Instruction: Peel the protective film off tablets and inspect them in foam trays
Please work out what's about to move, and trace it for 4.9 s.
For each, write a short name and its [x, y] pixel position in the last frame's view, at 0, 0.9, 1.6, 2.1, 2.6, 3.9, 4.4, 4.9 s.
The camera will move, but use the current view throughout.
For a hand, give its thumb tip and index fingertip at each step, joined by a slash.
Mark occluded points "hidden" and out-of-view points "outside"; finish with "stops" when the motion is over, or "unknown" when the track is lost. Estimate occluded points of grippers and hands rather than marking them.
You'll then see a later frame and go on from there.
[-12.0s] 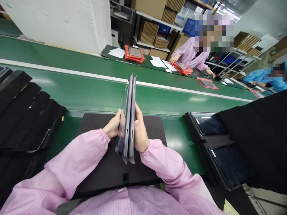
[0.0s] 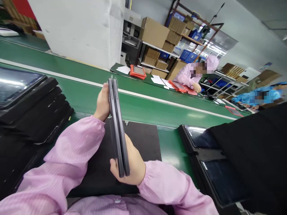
pair of gray tablets in clear protective film: [118, 127] [120, 125] [119, 127] [119, 131] [119, 137] [122, 142] [123, 144] [123, 144]
left hand: [104, 81]/[115, 89] [112, 88]/[119, 89] [112, 88]/[119, 89] [113, 87]/[121, 90] [115, 89]/[122, 91] [129, 124]/[136, 98] [130, 131]/[136, 98] [130, 133]/[136, 100]
right hand: [112, 163]/[115, 136] [110, 152]/[120, 126] [107, 156]/[117, 130] [105, 164]/[120, 133] [105, 183]/[132, 142] [129, 123]/[131, 98] [126, 131]/[132, 97] [126, 135]/[133, 100]

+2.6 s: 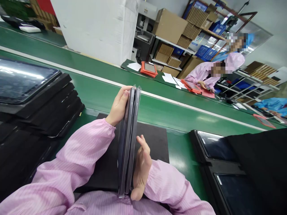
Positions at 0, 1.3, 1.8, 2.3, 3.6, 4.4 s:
pair of gray tablets in clear protective film: [129, 143] [135, 159] [137, 162] [137, 163] [145, 179] [149, 171]
left hand: [128, 89]/[135, 91] [144, 136]/[154, 105] [145, 145]/[154, 104] [145, 147]/[153, 106] [154, 145]/[158, 121] [151, 132]/[159, 119]
right hand: [111, 192]/[142, 150] [144, 135]/[148, 104] [141, 145]/[150, 104] [140, 149]/[151, 107] [151, 147]/[158, 125] [173, 127]/[166, 123]

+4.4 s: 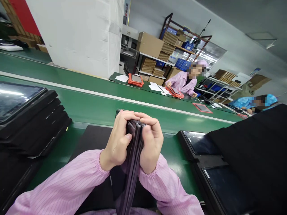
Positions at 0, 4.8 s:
pair of gray tablets in clear protective film: [130, 164] [109, 150]
left hand: [132, 133]/[138, 121] [107, 172]/[107, 163]
right hand: [144, 126]/[141, 124] [132, 162]/[141, 145]

